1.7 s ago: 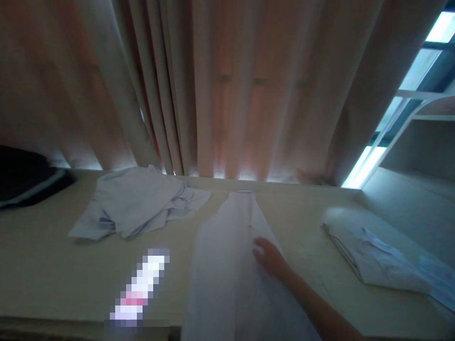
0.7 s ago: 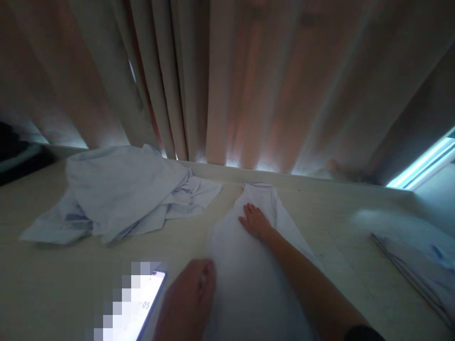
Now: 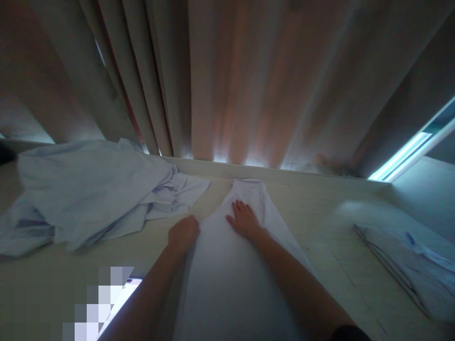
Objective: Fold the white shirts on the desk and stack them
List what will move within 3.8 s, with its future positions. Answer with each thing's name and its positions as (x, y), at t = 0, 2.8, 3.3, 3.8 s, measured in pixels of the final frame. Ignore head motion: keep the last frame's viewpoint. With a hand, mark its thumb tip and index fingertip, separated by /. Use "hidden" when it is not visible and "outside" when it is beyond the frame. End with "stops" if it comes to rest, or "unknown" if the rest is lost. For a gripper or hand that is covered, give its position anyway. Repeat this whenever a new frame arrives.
white shirt: (231, 273) outside outside outside
right hand: (227, 216)/(232, 204) (247, 252)/(245, 234) outside unknown

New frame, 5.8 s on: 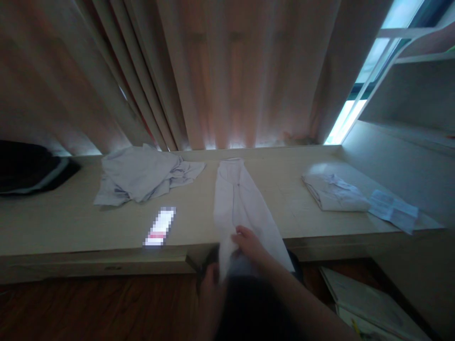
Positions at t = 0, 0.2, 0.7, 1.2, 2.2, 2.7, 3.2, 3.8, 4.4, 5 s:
white shirt: (242, 220) (243, 218) (242, 226) (244, 231) (241, 229) (242, 229) (242, 233) (242, 233) (241, 229) (241, 225)
left hand: (227, 275)/(226, 268) (225, 276)/(223, 271) (219, 278)/(218, 275) (220, 270)/(218, 271) (258, 239)/(259, 241) (268, 257)/(263, 244) (268, 257)/(268, 263) (267, 269)/(266, 261) (215, 278)/(213, 284) (220, 274)/(216, 278)
right hand: (232, 238)/(231, 237) (234, 243)/(233, 243) (269, 245)/(269, 241) (280, 252)/(277, 248) (284, 261)/(277, 257) (289, 284)/(288, 254) (292, 281)/(284, 259) (292, 285)/(283, 265) (228, 237)/(226, 236) (228, 241)/(226, 239)

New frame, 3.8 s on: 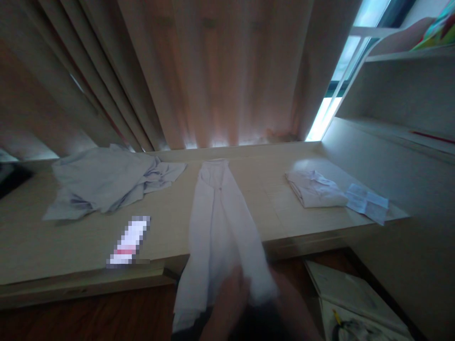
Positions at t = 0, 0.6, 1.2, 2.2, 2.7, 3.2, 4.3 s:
white shirt: (222, 239) (220, 234) (219, 231) (220, 231) (218, 225) (219, 225) (224, 207)
left hand: (246, 277)/(246, 268) (188, 295)/(187, 301) (193, 291)/(190, 295) unknown
right hand: (273, 291)/(264, 269) (205, 245)/(204, 244) (205, 249)/(205, 247) (202, 234)/(202, 227) (205, 195)/(207, 194) (223, 195)/(227, 193) (234, 210)/(230, 209)

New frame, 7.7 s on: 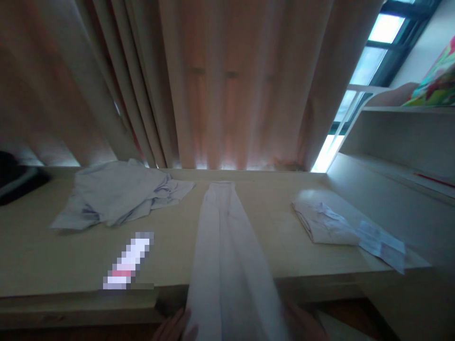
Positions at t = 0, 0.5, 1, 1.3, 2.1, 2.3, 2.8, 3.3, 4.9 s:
white shirt: (229, 265) (226, 252) (224, 238) (224, 238) (225, 237) (225, 237) (224, 236) (225, 238) (223, 241)

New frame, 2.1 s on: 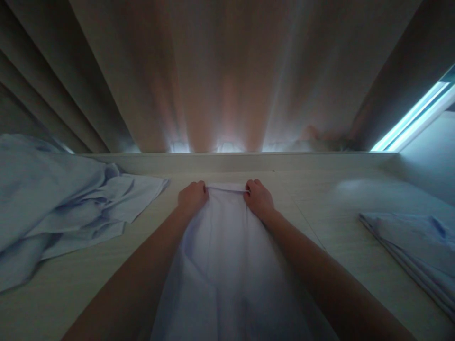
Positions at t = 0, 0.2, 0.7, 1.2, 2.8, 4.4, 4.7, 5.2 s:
white shirt: (231, 279) (231, 282) (228, 280) (229, 283) (226, 290) outside outside outside
left hand: (205, 189)/(203, 191) (203, 190)/(200, 189) (202, 185)/(200, 189) (201, 194)/(196, 197) (223, 208)/(216, 194) unknown
right hand: (249, 192)/(247, 191) (249, 191)/(249, 190) (253, 186)/(257, 187) (248, 195)/(252, 192) (233, 204)/(231, 192) unknown

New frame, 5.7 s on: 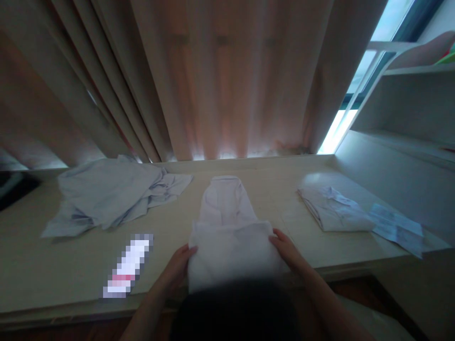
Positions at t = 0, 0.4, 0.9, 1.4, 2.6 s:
white shirt: (230, 237) (233, 242) (234, 236) (229, 235) (236, 276)
left hand: (199, 248)/(203, 248) (207, 248)/(209, 246) (207, 266)/(210, 250) (208, 277)/(208, 251) (176, 330)/(193, 309)
right hand: (270, 238)/(267, 234) (271, 239)/(267, 232) (268, 250)/(263, 237) (262, 266)/(256, 249) (300, 306)/(285, 290)

